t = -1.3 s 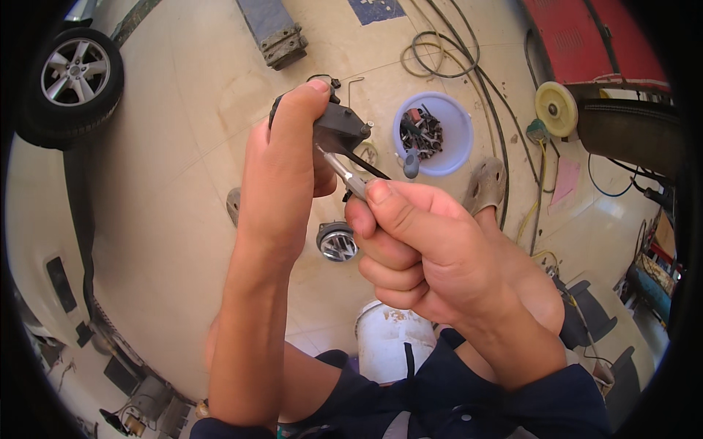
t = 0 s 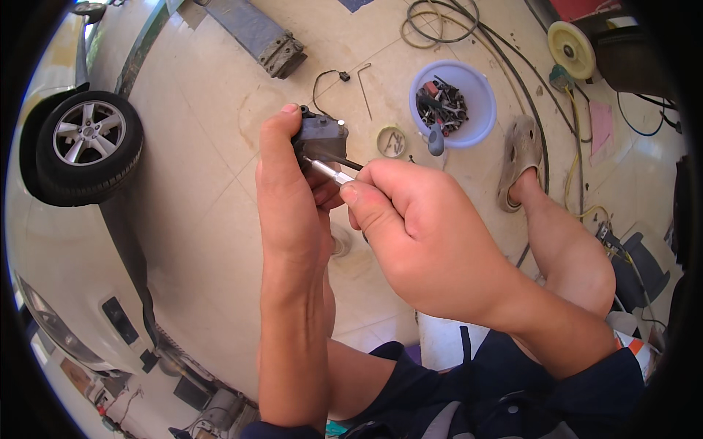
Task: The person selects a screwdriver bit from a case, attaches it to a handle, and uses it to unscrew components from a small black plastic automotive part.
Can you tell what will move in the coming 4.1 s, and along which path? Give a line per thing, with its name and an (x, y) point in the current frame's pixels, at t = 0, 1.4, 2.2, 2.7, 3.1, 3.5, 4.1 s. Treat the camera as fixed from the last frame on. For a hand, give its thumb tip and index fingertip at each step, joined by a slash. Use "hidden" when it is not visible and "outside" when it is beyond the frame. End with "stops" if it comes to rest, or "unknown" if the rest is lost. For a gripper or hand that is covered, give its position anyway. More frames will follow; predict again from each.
silver precision screwdriver: (344, 180) (402, 128) (380, 152) (380, 153) (378, 149) stops
left hand: (281, 104)/(311, 140) (277, 123)/(331, 146) (274, 137)/(325, 173) unknown
right hand: (351, 195)/(366, 223) (353, 123)/(377, 126) (349, 155)/(364, 123) (357, 148)/(362, 128) (361, 154)/(365, 126) (356, 145)/(359, 122) (356, 151)/(359, 123)

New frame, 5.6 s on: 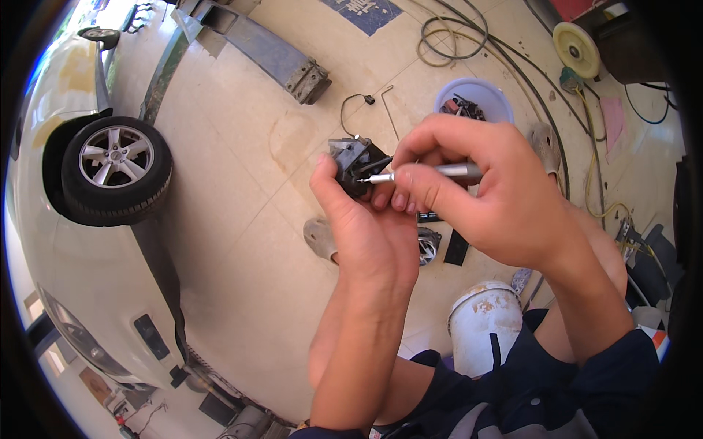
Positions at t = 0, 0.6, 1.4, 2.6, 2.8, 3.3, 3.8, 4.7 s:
black plastic automotive part with cable: (358, 168) (378, 152) (251, 195) (303, 177) (305, 174) (313, 177) (312, 173) (302, 173)
silver precision screwdriver: (426, 173) (445, 210) (438, 188) (399, 193) (397, 142) (426, 103) (398, 142) (394, 148)
left hand: (318, 155)/(370, 183) (337, 143)/(385, 158) (217, 196)/(266, 204) (265, 176)/(315, 211) (265, 174)/(323, 211) (268, 167)/(331, 214) (270, 167)/(331, 205) (254, 173)/(320, 188)
right hand: (415, 179)/(411, 174) (403, 169)/(396, 186) (426, 169)/(425, 172) (403, 209)/(381, 171) (380, 163)/(378, 127) (438, 68)/(422, 88) (391, 142)/(388, 131) (402, 121)/(413, 145)

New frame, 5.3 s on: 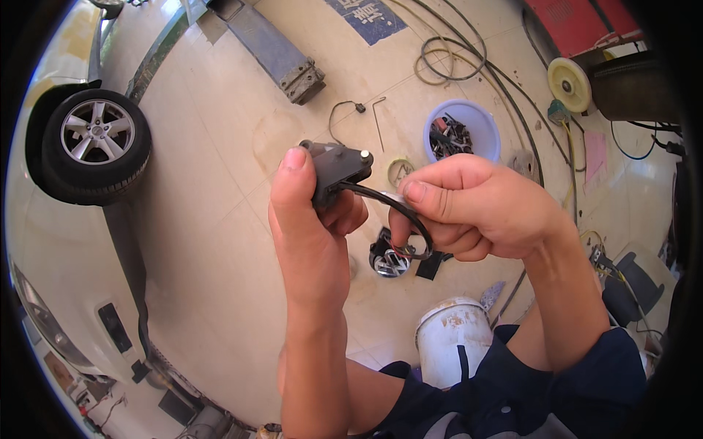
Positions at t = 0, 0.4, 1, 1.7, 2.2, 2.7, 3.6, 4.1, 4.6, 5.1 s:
black plastic automotive part with cable: (333, 171) (345, 171) (336, 174) (344, 162) (357, 167) (348, 168) (352, 162) (350, 169) (343, 178) (342, 178)
silver precision screwdriver: (398, 200) (394, 199) (408, 199) (438, 166) (441, 164) (436, 167) (438, 160) (426, 175) (425, 187) (427, 187)
left hand: (281, 147)/(346, 172) (305, 149)/(340, 187) (303, 154)/(333, 205) (307, 146)/(349, 190) (321, 149)/(363, 192) (312, 156)/(357, 197) (309, 146)/(359, 193) (303, 155)/(359, 199) (309, 168)/(351, 204) (299, 166)/(344, 212)
right hand: (409, 183)/(409, 236) (400, 199)/(406, 230) (403, 197)/(404, 193) (404, 160)/(413, 166) (412, 155)/(419, 144) (409, 164)/(416, 151) (422, 145)/(425, 138) (422, 146)/(411, 150) (415, 170)/(412, 138) (416, 180)/(411, 138)

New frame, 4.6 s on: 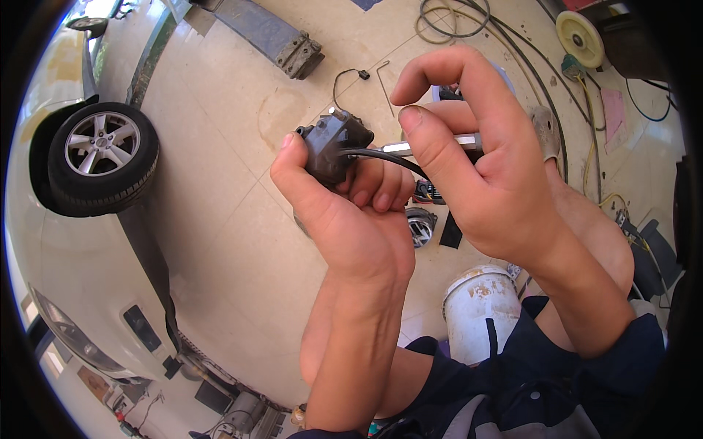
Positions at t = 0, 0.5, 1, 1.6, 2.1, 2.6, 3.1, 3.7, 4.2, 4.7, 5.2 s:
black plastic automotive part with cable: (332, 146) (331, 146) (332, 147) (331, 148) (335, 144) (325, 143) (326, 144) (322, 139) (321, 143) stops
silver precision screwdriver: (428, 146) (432, 146) (429, 141) (425, 134) (431, 134) (418, 142) (418, 141) (425, 129) (416, 141) stops
left hand: (291, 139)/(344, 175) (280, 139)/(338, 185) (294, 139)/(343, 177) (284, 136)/(340, 182) (277, 138)/(345, 174) (276, 136)/(337, 182) (274, 137)/(337, 179) (252, 136)/(328, 176) (250, 142)/(336, 171) (245, 140)/(332, 167) (250, 140)/(336, 159)
right hand: (414, 126)/(405, 88) (416, 138)/(404, 88) (410, 132)/(392, 93) (416, 127)/(397, 93) (416, 129)/(401, 92) (411, 129)/(400, 96) (418, 131)/(405, 93) (422, 101)/(410, 95) (422, 117)/(410, 97) (414, 132)/(410, 91) (415, 127)/(403, 93)

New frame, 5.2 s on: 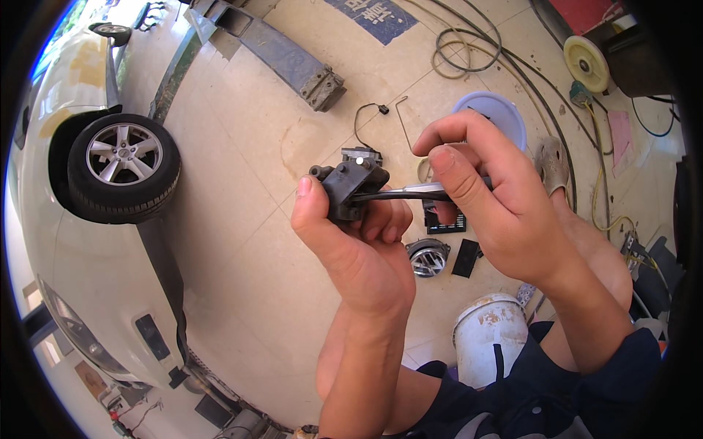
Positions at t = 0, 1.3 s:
black plastic automotive part with cable: (351, 187) (327, 177)
silver precision screwdriver: (431, 189) (414, 189)
left hand: (295, 181)/(368, 202) (270, 169)/(338, 158)
right hand: (433, 178)/(424, 146) (427, 193)/(404, 203)

